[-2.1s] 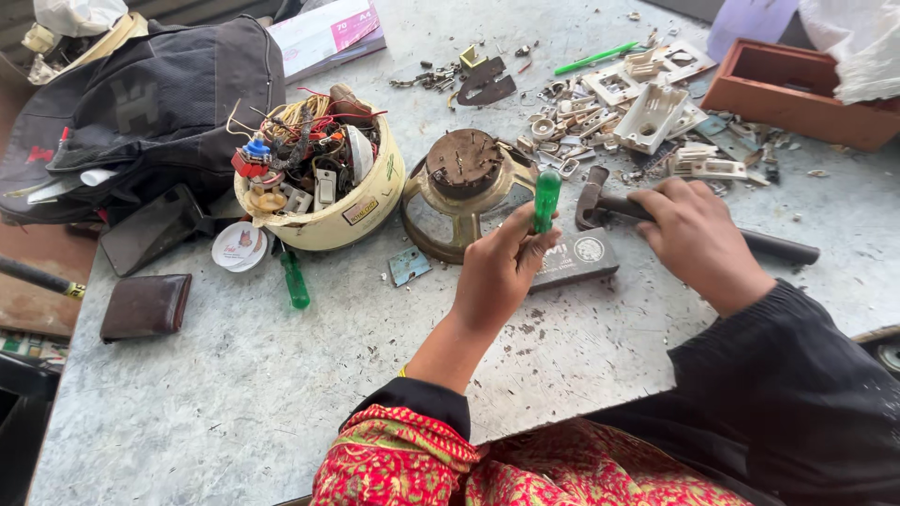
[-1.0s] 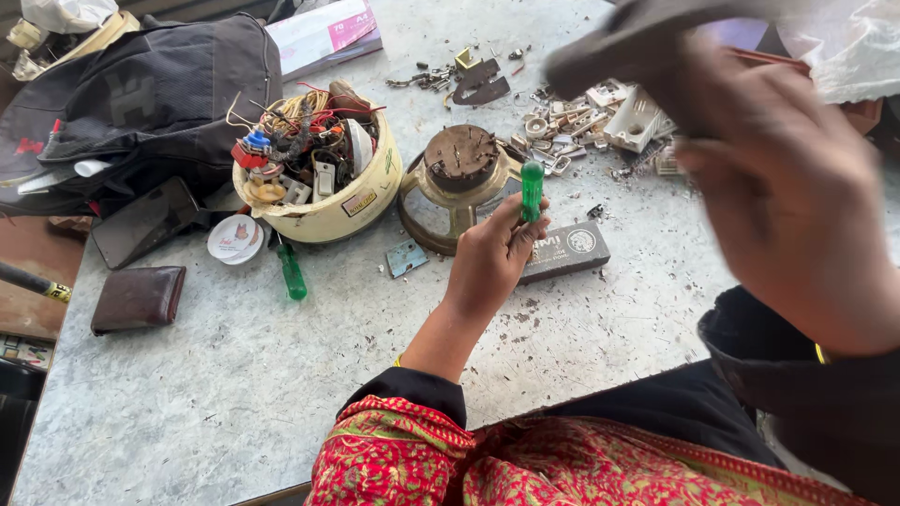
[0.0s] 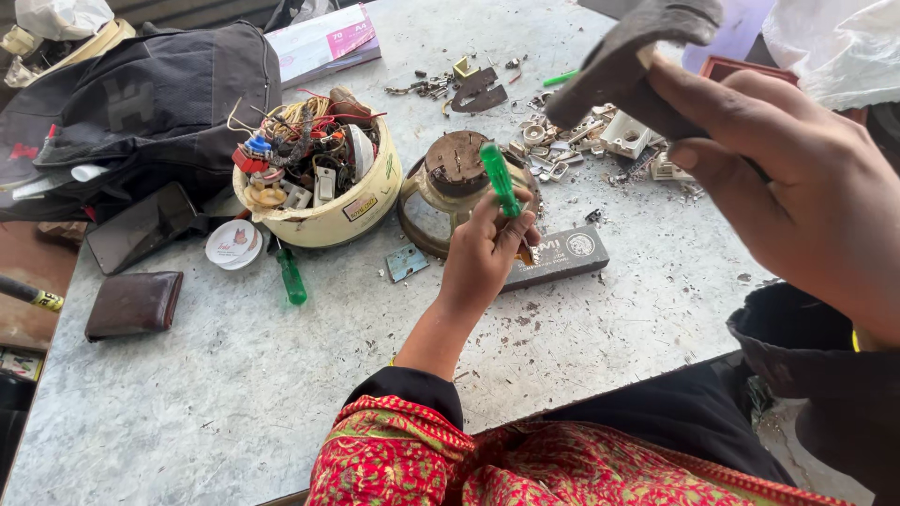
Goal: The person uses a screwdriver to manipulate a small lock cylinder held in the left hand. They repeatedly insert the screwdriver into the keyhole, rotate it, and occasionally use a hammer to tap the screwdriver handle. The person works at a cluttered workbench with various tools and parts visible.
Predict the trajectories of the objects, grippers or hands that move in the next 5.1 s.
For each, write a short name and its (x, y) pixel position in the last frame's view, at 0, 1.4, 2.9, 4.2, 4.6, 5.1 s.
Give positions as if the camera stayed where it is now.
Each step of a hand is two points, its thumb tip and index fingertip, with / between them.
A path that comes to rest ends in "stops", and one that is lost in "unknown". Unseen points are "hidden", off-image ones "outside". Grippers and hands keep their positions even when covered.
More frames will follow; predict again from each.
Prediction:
claw hammer with dark handle: (675, 112) (654, 228) (643, 223) stops
green-handled screwdriver: (508, 201) (513, 215) (443, 202) (503, 215) stops
small yellow and white cylinder part: (527, 256) (525, 265) (519, 228) hidden hidden hidden
left hand: (531, 219)/(530, 200) (534, 230)/(532, 213) (457, 201)/(431, 177) (521, 221)/(508, 186) stops
right hand: (677, 155)/(658, 64) (617, 210)/(594, 175) (526, 245)/(503, 214) (528, 264)/(509, 240) (525, 268)/(501, 222) (525, 265)/(513, 233)

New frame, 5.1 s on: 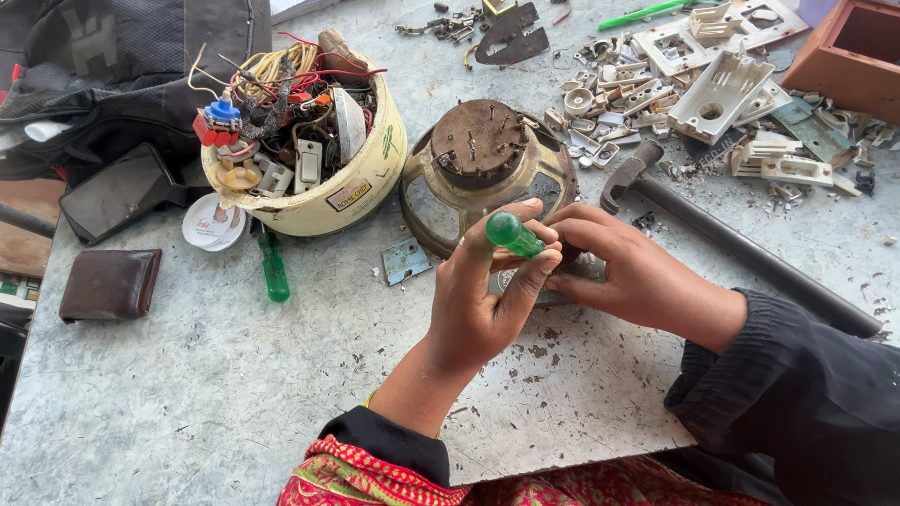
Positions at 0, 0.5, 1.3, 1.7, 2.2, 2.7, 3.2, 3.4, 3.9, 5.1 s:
claw hammer with dark handle: (724, 238) (724, 238) (724, 238) (724, 238) (724, 238) (724, 238) (724, 238) (724, 238) (724, 238) (846, 212)
green-handled screwdriver: (527, 243) (528, 242) (519, 241) (523, 245) (530, 248) (535, 253) (546, 241) (553, 221) (546, 217) (550, 226)
small yellow and white cylinder part: hidden hidden (550, 273) hidden hidden hidden hidden hidden hidden (549, 302)
left hand: (553, 255)/(531, 204) (552, 256)/(532, 204) (546, 248)/(511, 185) (553, 253)/(541, 209) (559, 260)/(542, 200) (565, 263)/(549, 207) (576, 253)/(562, 198) (577, 232)/(572, 192) (572, 234)/(570, 192) (578, 237)/(582, 197)
right hand: (552, 288)/(542, 243) (556, 290)/(541, 244) (557, 292)/(539, 243) (561, 292)/(528, 226) (557, 297)/(531, 228) (558, 295)/(532, 239) (554, 295)/(539, 249) (552, 292)/(548, 253) (566, 283)/(547, 231) (812, 253)/(812, 134)

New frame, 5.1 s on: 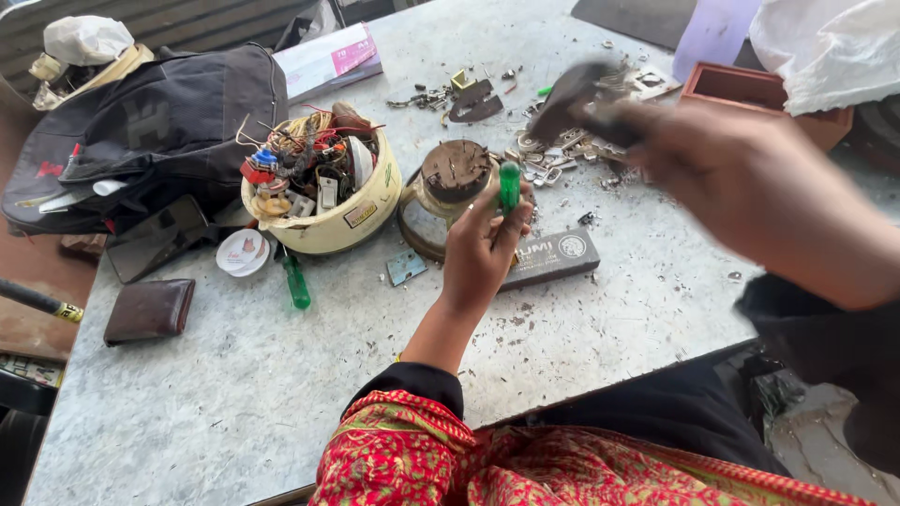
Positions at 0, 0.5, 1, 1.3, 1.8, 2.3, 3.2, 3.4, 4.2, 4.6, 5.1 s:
claw hammer with dark handle: (647, 141) (635, 94) (611, 125) (665, 60) (665, 206) (653, 214) stops
green-handled screwdriver: (509, 204) (514, 205) (512, 206) (514, 208) (470, 198) (424, 204) (485, 192) (504, 214) (481, 214) (486, 221) (487, 225)
small yellow and white cylinder part: (515, 259) hidden hidden hidden (499, 244) (484, 220) (543, 175) (546, 176) (531, 182) (533, 183) (535, 194)
left hand: (528, 207)/(527, 182) (530, 212)/(528, 188) (532, 215)/(527, 188) (530, 219)/(527, 192) (491, 195)/(493, 184) (406, 192)/(422, 187) (488, 206)/(479, 191) (516, 220)/(505, 216) (500, 211)/(481, 212) (506, 216)/(489, 228) (507, 228)/(483, 234)
right hand: (634, 159)/(621, 104) (640, 140)/(624, 79) (599, 144)/(566, 92) (670, 114)/(653, 53) (614, 195)/(600, 171) (503, 255)/(485, 209) (540, 189)/(527, 179) (543, 188)/(528, 183) (530, 199)/(511, 172) (533, 203)/(524, 177) (543, 198)/(515, 198)

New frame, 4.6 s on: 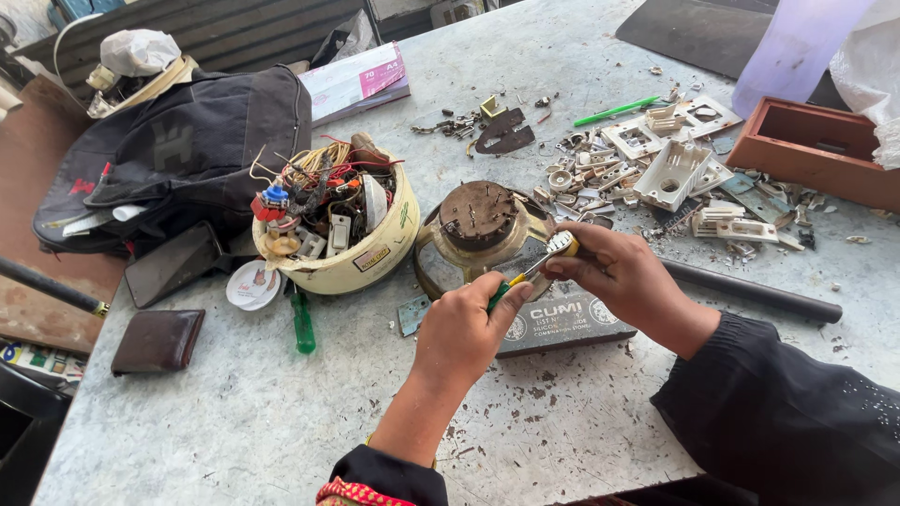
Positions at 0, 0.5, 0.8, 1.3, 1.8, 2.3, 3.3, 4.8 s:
green-handled screwdriver: (506, 288) (507, 294) (509, 294) (504, 291) (507, 293) (504, 296) (521, 299) (526, 282)
left hand: (528, 288)/(509, 293) (529, 302)/(502, 300) (530, 297)/(510, 299) (523, 295)/(511, 305) (526, 296)/(511, 294) (524, 297)/(507, 299) (526, 297)/(533, 342) (525, 283)/(537, 324)
right hand: (561, 267)/(553, 234) (573, 265)/(542, 258) (567, 263)/(550, 235) (578, 253)/(548, 253) (579, 252)/(551, 245) (570, 270)/(548, 247) (552, 278)/(542, 244) (563, 269)/(552, 230)

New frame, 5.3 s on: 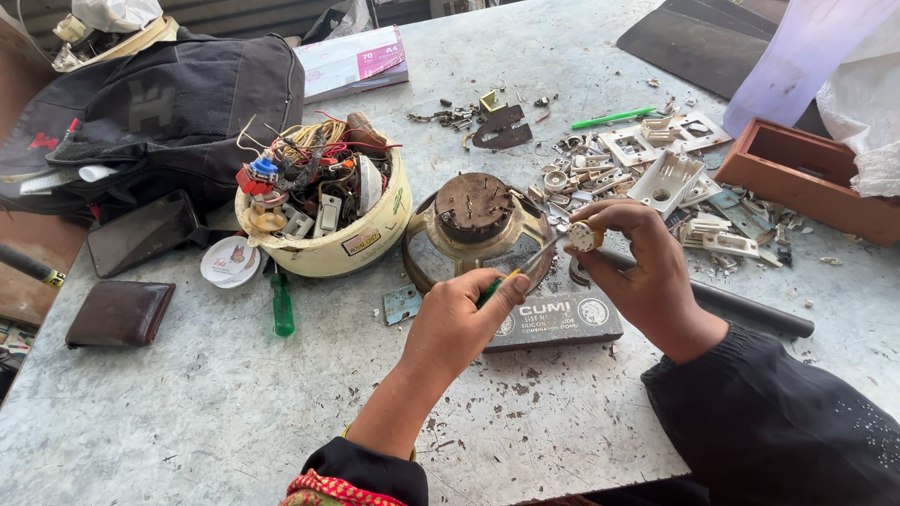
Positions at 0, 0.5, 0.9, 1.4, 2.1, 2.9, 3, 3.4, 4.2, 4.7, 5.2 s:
small yellow and white cylinder part: (584, 236) (582, 222) (573, 228) (569, 233) (560, 238) (558, 243) (559, 243) (566, 239) (570, 233) stops
left hand: (526, 280)/(512, 294) (528, 285)/(516, 299) (524, 284)/(504, 298) (521, 285)/(497, 285) (518, 284)/(499, 286) (515, 284)/(492, 287) (516, 283)/(494, 288) (526, 285)/(512, 291) (518, 281)/(505, 280) stops
right hand: (574, 255)/(599, 224) (598, 222)/(558, 208) (591, 227)/(551, 212) (588, 230)/(549, 215) (568, 243)/(542, 227) (560, 260)/(550, 231) (561, 259)/(548, 232) (572, 248)/(544, 233) (575, 252)/(564, 215) (569, 253)/(571, 216) (564, 259)/(555, 212)

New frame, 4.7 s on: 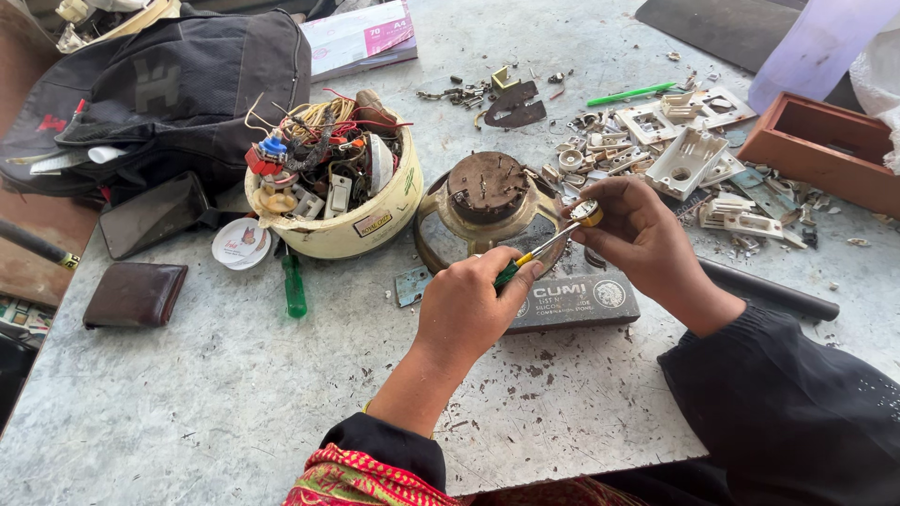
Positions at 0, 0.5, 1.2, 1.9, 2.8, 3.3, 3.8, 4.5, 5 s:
green-handled screwdriver: (519, 263) (518, 263) (520, 266) (519, 267) (527, 271) (524, 266) (554, 269) (541, 275) (558, 274)
small yellow and white cylinder part: (586, 214) (587, 213) (588, 219) (587, 220) (581, 228) (585, 214) (591, 227) (587, 230) (603, 226)
left hand: (539, 269)/(520, 258) (534, 268)/(515, 259) (535, 272)/(520, 262) (535, 272)/(518, 266) (542, 269)/(526, 276) (538, 266)/(524, 280) (554, 271)/(552, 318) (558, 277)/(543, 288) (562, 278)/(554, 308)
right hand: (581, 232)/(584, 193) (576, 238)/(566, 189) (574, 239)/(563, 202) (575, 240)/(564, 204) (572, 247)/(567, 219) (575, 228)/(573, 183) (572, 236)/(581, 210) (603, 216)/(567, 230) (588, 252)/(573, 193)

